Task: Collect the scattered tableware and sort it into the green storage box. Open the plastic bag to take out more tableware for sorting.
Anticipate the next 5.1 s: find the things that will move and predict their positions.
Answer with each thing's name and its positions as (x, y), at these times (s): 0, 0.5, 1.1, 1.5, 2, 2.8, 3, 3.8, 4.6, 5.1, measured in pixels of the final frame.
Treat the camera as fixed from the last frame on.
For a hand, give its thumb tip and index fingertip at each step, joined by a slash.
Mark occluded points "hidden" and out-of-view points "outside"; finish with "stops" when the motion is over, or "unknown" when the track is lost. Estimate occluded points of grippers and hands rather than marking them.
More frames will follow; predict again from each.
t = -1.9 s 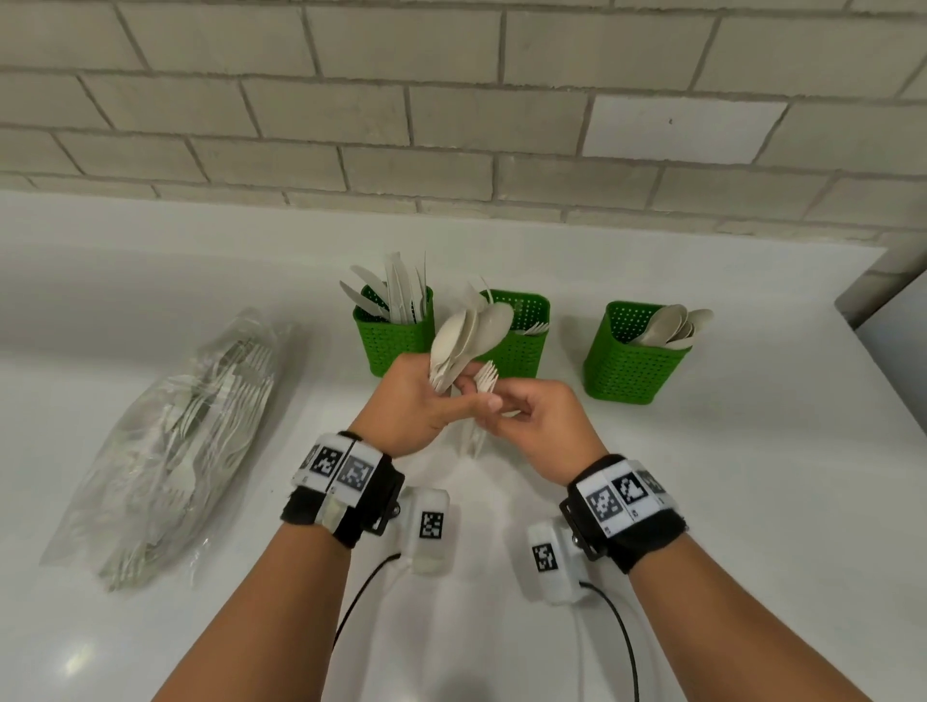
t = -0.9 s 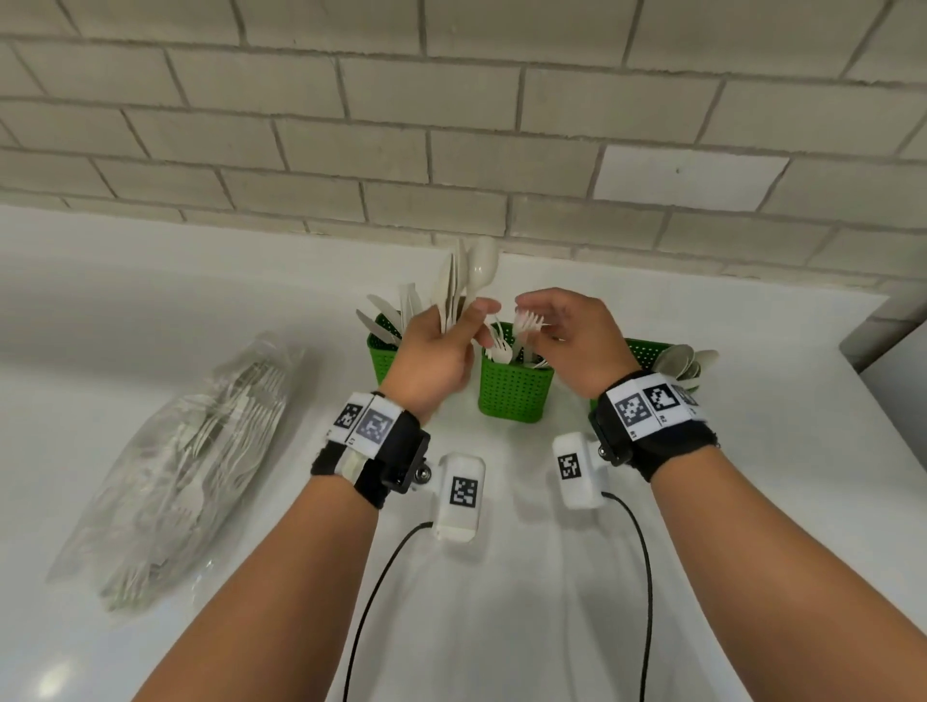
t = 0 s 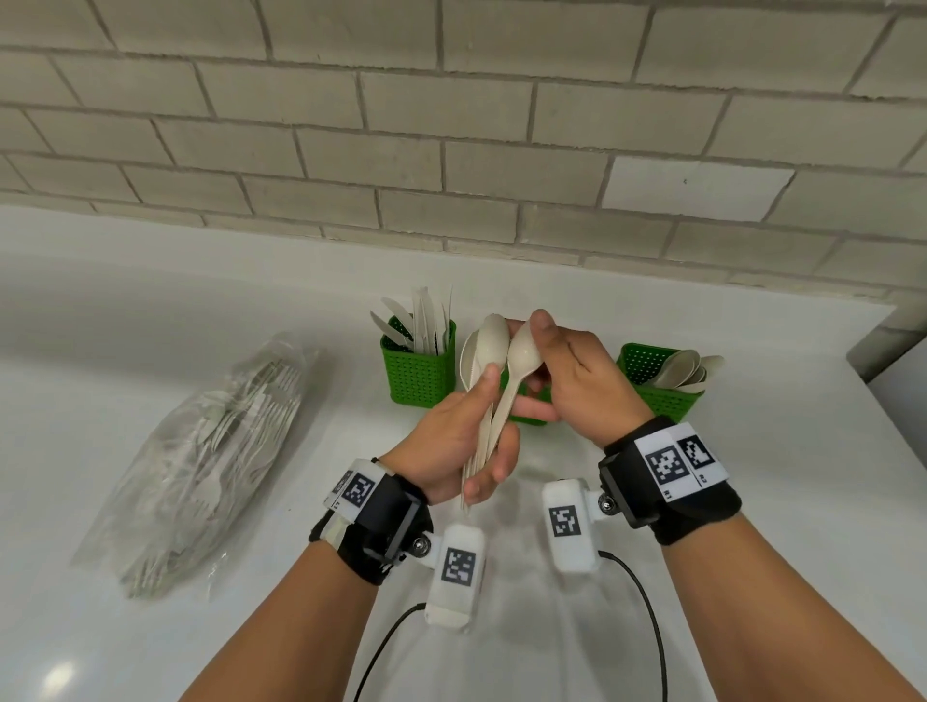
small bunch of white plastic spoons: (495, 388) (495, 398) (529, 372) (515, 402) (512, 397) (512, 425) (522, 425) (700, 304) hidden hidden
white plastic knife: hidden hidden (466, 384) (478, 365) (458, 368) (493, 400) (498, 397) (561, 327) (526, 338) (426, 282)
left hand: (497, 363)/(558, 417) (501, 372)/(570, 434) (496, 377)/(518, 421) (466, 347)/(494, 385) (518, 394)/(482, 379) (507, 427)/(495, 421) (513, 417)/(504, 414) (556, 329)/(559, 364) (523, 358)/(521, 357) (262, 339)/(256, 326)
right hand: (538, 308)/(490, 330) (528, 315)/(484, 316) (548, 317)/(549, 314) (497, 368)/(513, 339) (509, 367)/(525, 353) (502, 421)/(515, 389) (510, 413)/(516, 375) (721, 276)/(714, 249) (530, 316)/(523, 308) (437, 239)/(429, 226)

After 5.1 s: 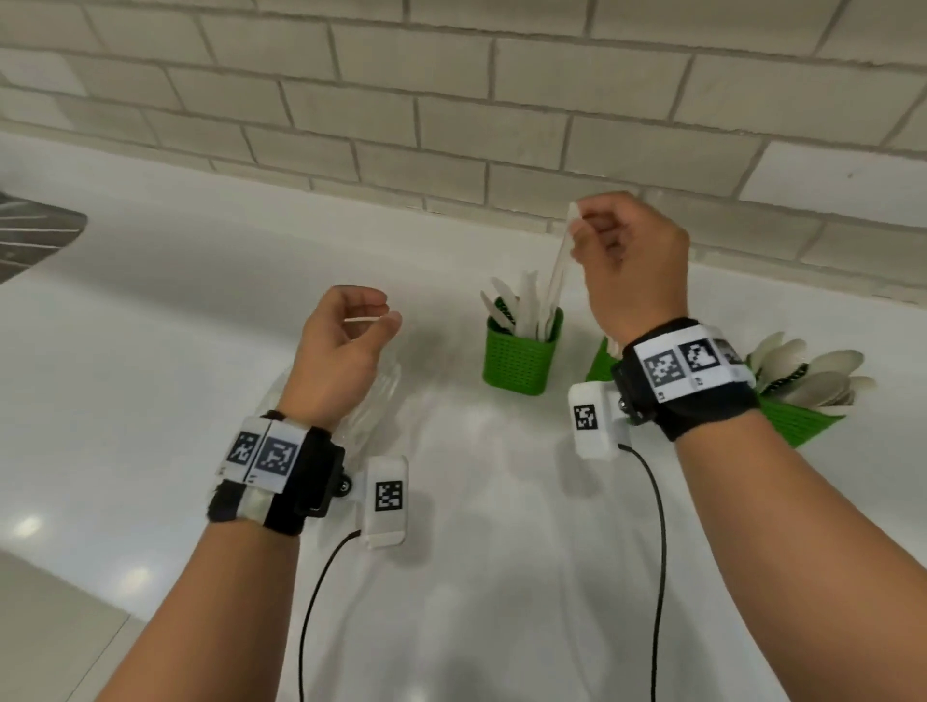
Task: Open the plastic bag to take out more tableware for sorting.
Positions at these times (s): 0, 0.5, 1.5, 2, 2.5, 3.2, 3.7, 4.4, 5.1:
clear plastic bag of cutlery: (371, 405) (371, 405) (517, 556) (603, 627) (578, 565) (675, 549) (652, 510) (729, 580) (701, 583)
left hand: (391, 310)/(384, 296) (297, 327)/(278, 329) (495, 448)/(524, 481) (586, 478)/(598, 514) (559, 499)/(586, 478) (631, 449)/(619, 401) (707, 313)/(686, 347) (759, 256)/(742, 311) (722, 271)/(738, 326)
right hand: (580, 223)/(572, 208) (429, 325)/(438, 315) (522, 529)/(564, 453) (576, 551)/(602, 507) (573, 477)/(627, 459) (788, 381)/(745, 340) (712, 334)/(674, 347) (802, 334)/(767, 355) (714, 396)/(732, 302)

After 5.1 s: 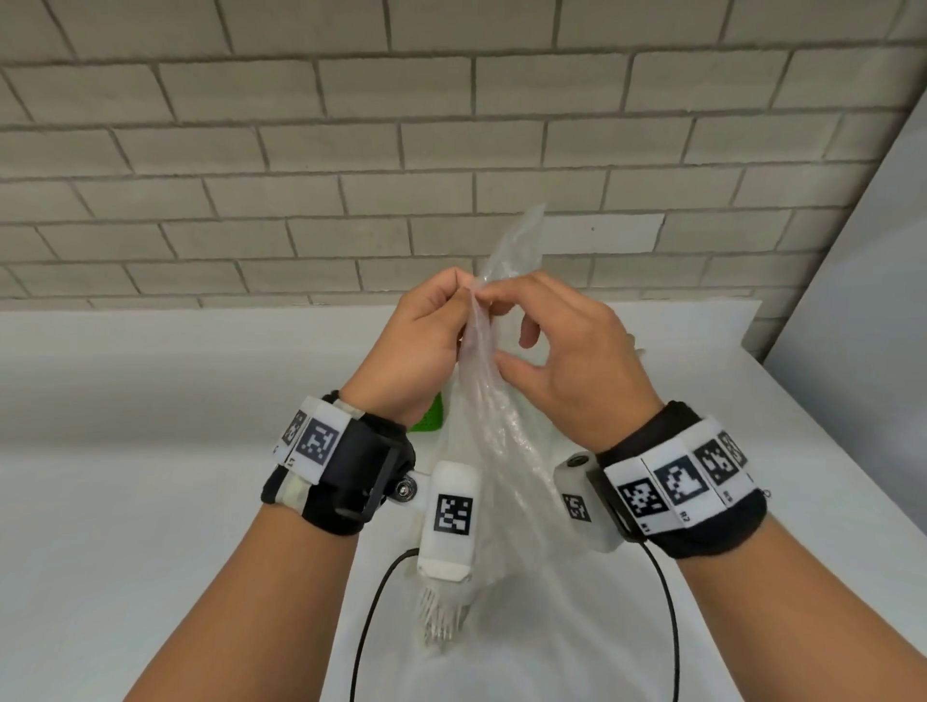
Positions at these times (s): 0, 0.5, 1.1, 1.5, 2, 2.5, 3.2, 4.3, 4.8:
clear plastic bag of cutlery: (500, 449) (471, 433) (498, 472) (493, 467) (478, 462) (467, 434) (456, 499) (474, 535) (472, 535)
left hand: (477, 290)/(486, 314) (307, 281)/(324, 288) (471, 390)/(463, 356) (484, 333)/(506, 342) (472, 292)/(437, 345) (386, 290)/(373, 332) (381, 398)/(398, 370) (428, 463)/(449, 448) (399, 528)/(406, 490)
right hand: (486, 352)/(478, 302) (618, 306)/(636, 309) (626, 316)/(592, 328) (535, 314)/(577, 343) (475, 406)/(505, 327) (581, 317)/(589, 333) (510, 454)/(506, 442) (479, 470)/(464, 465) (543, 516)/(537, 514)

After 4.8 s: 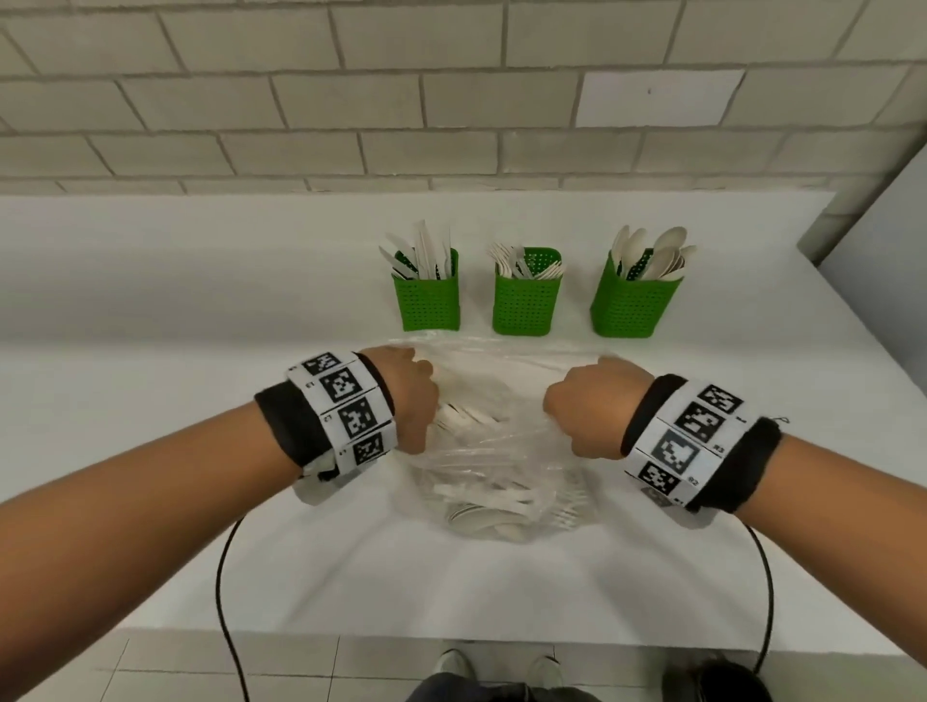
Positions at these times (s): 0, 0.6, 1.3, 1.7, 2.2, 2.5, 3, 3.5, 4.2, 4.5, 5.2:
clear plastic bag of cutlery: (495, 441) (487, 406) (492, 409) (481, 398) (487, 408) (483, 416) (487, 429) (480, 424) (475, 424) (469, 422) (340, 396)
left hand: (419, 433)/(424, 395) (410, 396)/(416, 378) (401, 441)/(424, 361) (396, 370)/(397, 364) (418, 359)/(415, 372) (409, 370)/(416, 347) (398, 411)/(409, 372) (396, 399)/(433, 361) (389, 402)/(414, 370) (383, 417)/(411, 386) (318, 382)/(270, 346)
right hand: (573, 425)/(565, 423) (581, 401)/(573, 390) (547, 426)/(541, 335) (555, 400)/(525, 338) (573, 379)/(545, 339) (537, 381)/(537, 355) (559, 482)/(547, 358) (523, 426)/(524, 372) (551, 438)/(521, 382) (537, 428)/(521, 379) (342, 421)/(371, 391)

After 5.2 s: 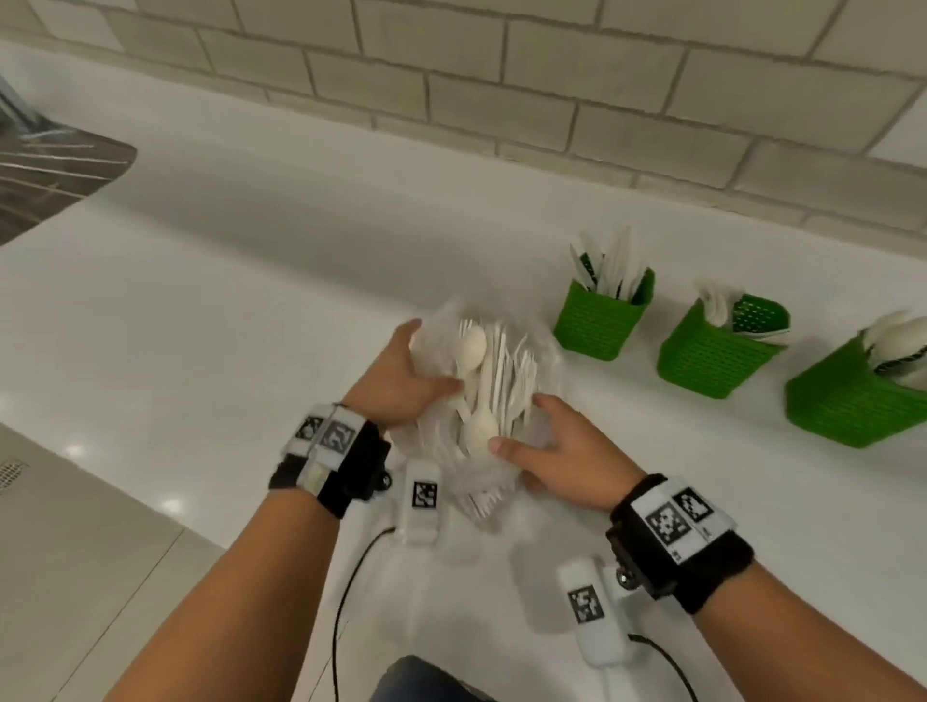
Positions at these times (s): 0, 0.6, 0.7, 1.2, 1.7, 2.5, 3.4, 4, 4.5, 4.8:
clear plastic bag of cutlery: (485, 402) (444, 399) (442, 403) (458, 402) (457, 409) (461, 381) stops
handful of mixed white plastic cutlery: hidden hidden (496, 349) (488, 373) (470, 357) (464, 321) (653, 359) (615, 371) (617, 391) (619, 395)
bunch of white plastic spoons and forks: hidden hidden hidden hidden hidden hidden hidden (689, 392) (854, 397) (706, 395)
left hand: (466, 378)/(424, 319) (388, 347)/(390, 304) (378, 344)/(385, 301) (437, 377)/(424, 301) (394, 402)/(413, 307) (512, 336)/(496, 296) (682, 402)/(675, 372) (652, 358)/(654, 358) (654, 400)/(670, 388) (663, 396)/(675, 383)
right hand: (487, 436)/(515, 405) (467, 367)/(482, 386) (464, 384)/(474, 400) (478, 361)/(471, 375) (502, 344)/(478, 339) (443, 326)/(442, 335) (592, 437)/(614, 378) (687, 425)/(671, 424) (907, 347)/(912, 357) (652, 386)/(649, 406)

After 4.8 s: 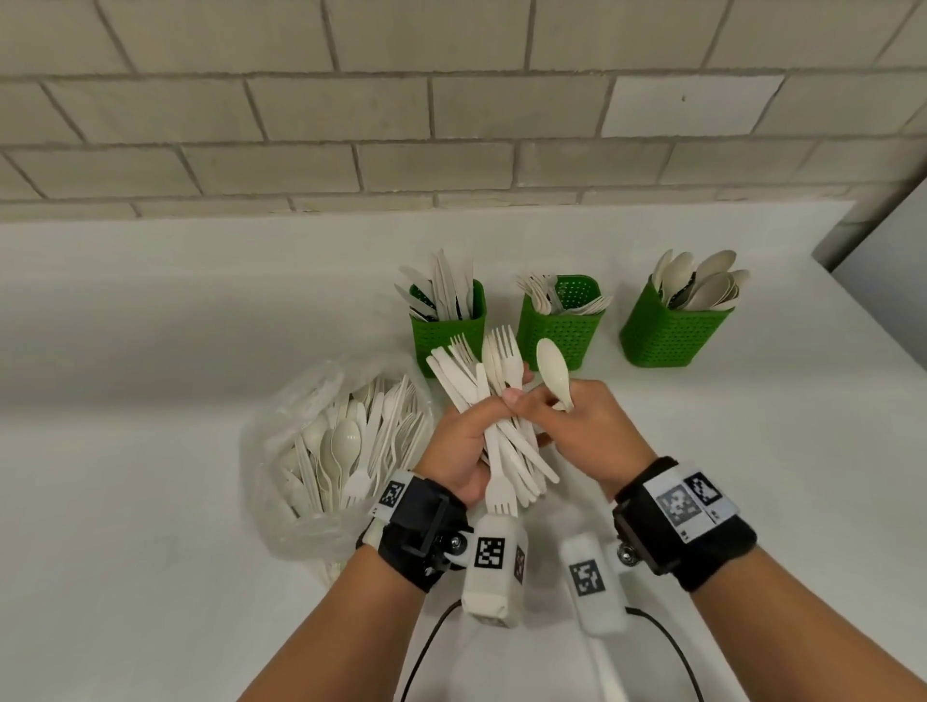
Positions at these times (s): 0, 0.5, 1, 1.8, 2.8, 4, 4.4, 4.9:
handful of mixed white plastic cutlery: (490, 412) (492, 424) (496, 421) (520, 429) (500, 426) (501, 427) (488, 432) (487, 420)
bunch of white plastic spoons and forks: (558, 384) (549, 392) (573, 378) (612, 351) (571, 398) (568, 396) (585, 390) (583, 381)
left hand: (525, 398)/(533, 379) (511, 396)/(533, 396) (518, 392)/(538, 386) (551, 413)/(559, 398) (528, 403)/(536, 379) (525, 378)/(546, 364) (515, 389)/(531, 368) (522, 400)/(526, 384)
right hand: (511, 395)/(518, 411) (513, 401)/(507, 392) (562, 371)/(543, 382) (572, 365)/(580, 373) (536, 426)/(531, 410) (521, 422)/(519, 416) (547, 385)/(543, 394) (558, 384)/(544, 387)

